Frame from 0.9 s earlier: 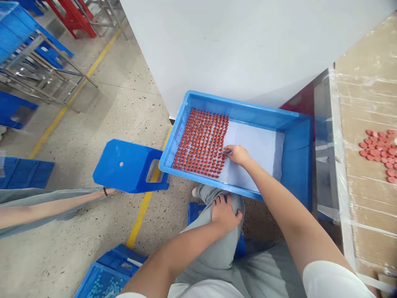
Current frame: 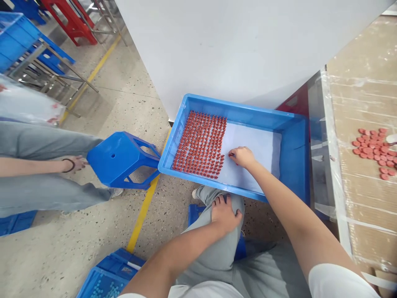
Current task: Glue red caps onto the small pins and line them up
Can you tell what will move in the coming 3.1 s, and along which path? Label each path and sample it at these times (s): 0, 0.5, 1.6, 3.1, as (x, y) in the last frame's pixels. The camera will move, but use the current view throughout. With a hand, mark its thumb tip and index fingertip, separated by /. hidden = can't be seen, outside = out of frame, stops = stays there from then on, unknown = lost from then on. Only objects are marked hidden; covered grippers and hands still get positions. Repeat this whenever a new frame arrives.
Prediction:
small pin with red cap: (231, 154) (226, 149) (224, 148) (231, 148)
right hand: (231, 156)/(230, 156) (228, 152)/(223, 146) (226, 152)/(221, 144) (230, 151)/(229, 146)

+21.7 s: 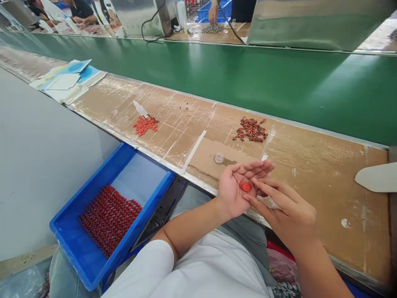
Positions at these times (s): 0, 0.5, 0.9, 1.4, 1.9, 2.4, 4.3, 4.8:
white glue bottle with blue nozzle: (380, 178) (380, 178) (380, 178) (380, 178) (380, 178) (380, 178) (278, 172) (293, 156)
handful of red caps: (246, 186) (240, 182) (253, 184) (210, 129) (214, 121) (199, 138) hidden hidden
left hand: (242, 165)/(263, 163) (235, 163)/(252, 160) (252, 179)/(262, 179) (210, 123)/(213, 118) (213, 121)/(215, 115) (199, 140)/(198, 134) (290, 177)/(286, 144) (325, 156)/(299, 144)
right hand: (251, 196)/(251, 182) (248, 190)/(255, 176) (257, 189)/(270, 165) (269, 121)/(271, 119) (235, 137)/(231, 137) (242, 146)/(243, 144) (281, 186)/(283, 169) (325, 174)/(294, 155)

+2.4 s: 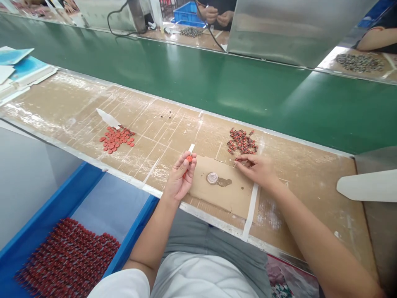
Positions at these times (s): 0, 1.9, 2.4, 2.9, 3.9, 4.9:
white glue bottle with blue nozzle: (371, 185) (271, 186) (283, 169) (284, 178) (276, 177) (277, 180)
left hand: (188, 161)/(188, 154) (315, 227)/(300, 178) (355, 202)/(312, 177) unknown
right hand: (236, 163)/(236, 160) (287, 216)/(286, 195) (336, 207)/(296, 179) (310, 200)/(294, 179) (271, 184)/(277, 171) (261, 183)/(275, 169)

